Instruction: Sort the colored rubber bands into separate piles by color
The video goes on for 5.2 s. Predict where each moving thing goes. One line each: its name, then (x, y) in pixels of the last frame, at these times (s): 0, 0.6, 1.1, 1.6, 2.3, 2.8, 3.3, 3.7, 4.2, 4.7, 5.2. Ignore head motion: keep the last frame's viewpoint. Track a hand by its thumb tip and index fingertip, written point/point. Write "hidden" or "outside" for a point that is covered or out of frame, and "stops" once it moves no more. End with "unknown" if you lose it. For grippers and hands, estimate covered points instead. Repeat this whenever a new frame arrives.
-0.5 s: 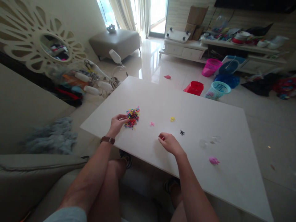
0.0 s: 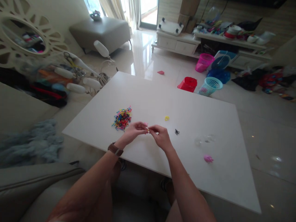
yellow rubber band: (148, 129) (151, 130) (156, 128) (165, 117) hidden hidden hidden hidden hidden hidden hidden
left hand: (149, 132)/(147, 127) (149, 130)/(151, 130) (156, 127)/(155, 128) (165, 117)/(165, 118) (159, 131)/(157, 125) (154, 131)/(154, 127) (146, 127)/(148, 126) (126, 122)/(127, 121) (120, 124)/(121, 122) (119, 122)/(122, 121) unknown
right hand: (149, 130)/(147, 129) (157, 127)/(156, 127) (159, 129)/(159, 127) (167, 128)/(165, 130) (159, 131)/(156, 128) (161, 136)/(160, 137) (163, 141)/(161, 141) (162, 139)/(161, 138) (160, 138)/(160, 137) stops

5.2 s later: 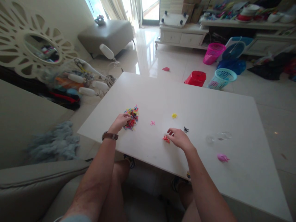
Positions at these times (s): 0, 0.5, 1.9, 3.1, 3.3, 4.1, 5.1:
small pile of red rubber bands: (166, 139) (166, 139) (166, 139) (166, 139) (166, 139) (163, 141) (159, 143)
blue rubber band: hidden (158, 124) (168, 128) (169, 127) (173, 128) (164, 138) (159, 138)
blue rubber band: hidden hidden (145, 115) (149, 116) (150, 117) (151, 118) (152, 118)
right hand: (167, 135)/(167, 135) (162, 129)/(162, 125) (172, 129)/(169, 126) (172, 129)/(169, 127) (175, 130)/(172, 128) (168, 142)/(163, 142) (163, 140)/(157, 139)

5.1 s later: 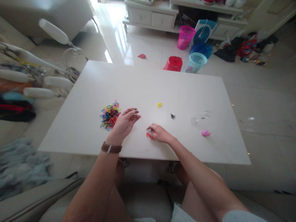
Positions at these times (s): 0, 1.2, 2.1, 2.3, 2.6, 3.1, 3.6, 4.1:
blue rubber band: (149, 130) (154, 127) (167, 133) stops
blue rubber band: (137, 111) (138, 112) (142, 113) (147, 116) (152, 120) (164, 126) (166, 131) (165, 131)
yellow rubber band: hidden hidden (140, 112) (141, 114) (144, 115) (148, 118) (151, 119) (153, 120)
left hand: (137, 111)/(135, 110) (137, 112)/(136, 111) (143, 113)/(142, 113) (148, 116)/(147, 116) (154, 120)/(153, 121) (150, 117)/(148, 117) (153, 117)/(150, 117) (155, 116)/(153, 118)
right hand: (153, 132)/(147, 131) (158, 128)/(154, 127) (165, 126)/(163, 125) (156, 121)/(155, 119) (152, 121)/(150, 119) (165, 126)/(164, 127) (169, 131)/(166, 131) (170, 132)/(164, 131)

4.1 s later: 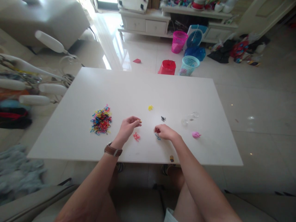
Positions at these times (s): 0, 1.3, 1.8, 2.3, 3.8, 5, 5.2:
yellow rubber band: (141, 123) (146, 113) hidden hidden hidden hidden hidden
left hand: (142, 120)/(140, 121) (146, 112)/(146, 111) (142, 107)/(142, 106) (103, 123)/(103, 121) (99, 121)/(99, 121) (98, 125)/(100, 123) (99, 124)/(100, 123)
right hand: (161, 135)/(155, 134) (158, 133)/(154, 131) (156, 132)/(154, 130) (153, 133)/(152, 130) (148, 133)/(147, 130) stops

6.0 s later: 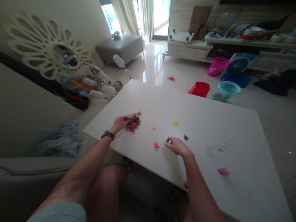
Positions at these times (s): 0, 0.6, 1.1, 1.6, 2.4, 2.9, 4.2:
red rubber band: hidden hidden hidden (129, 120) (159, 130) stops
left hand: (130, 121)/(130, 121) (130, 124)/(130, 125) (130, 126)/(130, 127) (130, 121)/(129, 121) (163, 133)/(161, 132) stops
right hand: (167, 145)/(166, 144) (166, 144)/(165, 144) (165, 144)/(165, 143) (165, 144)/(165, 144) (163, 133)/(163, 133) stops

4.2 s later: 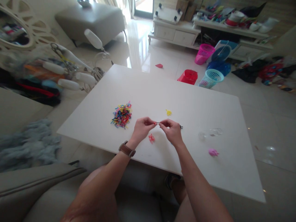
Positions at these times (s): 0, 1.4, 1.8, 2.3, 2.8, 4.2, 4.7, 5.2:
black rubber band: (158, 123) (175, 121) (179, 125) hidden hidden hidden hidden hidden
left hand: (158, 124)/(155, 125) (156, 124)/(152, 125) (157, 125)/(153, 125) (159, 127)/(157, 126) (154, 123)/(154, 123) (133, 123)/(135, 121) (120, 117)/(123, 116) (118, 117)/(122, 116)
right hand: (159, 124)/(159, 125) (176, 122)/(176, 123) (181, 126)/(181, 127) (161, 125)/(161, 123) (161, 129)/(159, 129) (160, 133)/(159, 134) stops

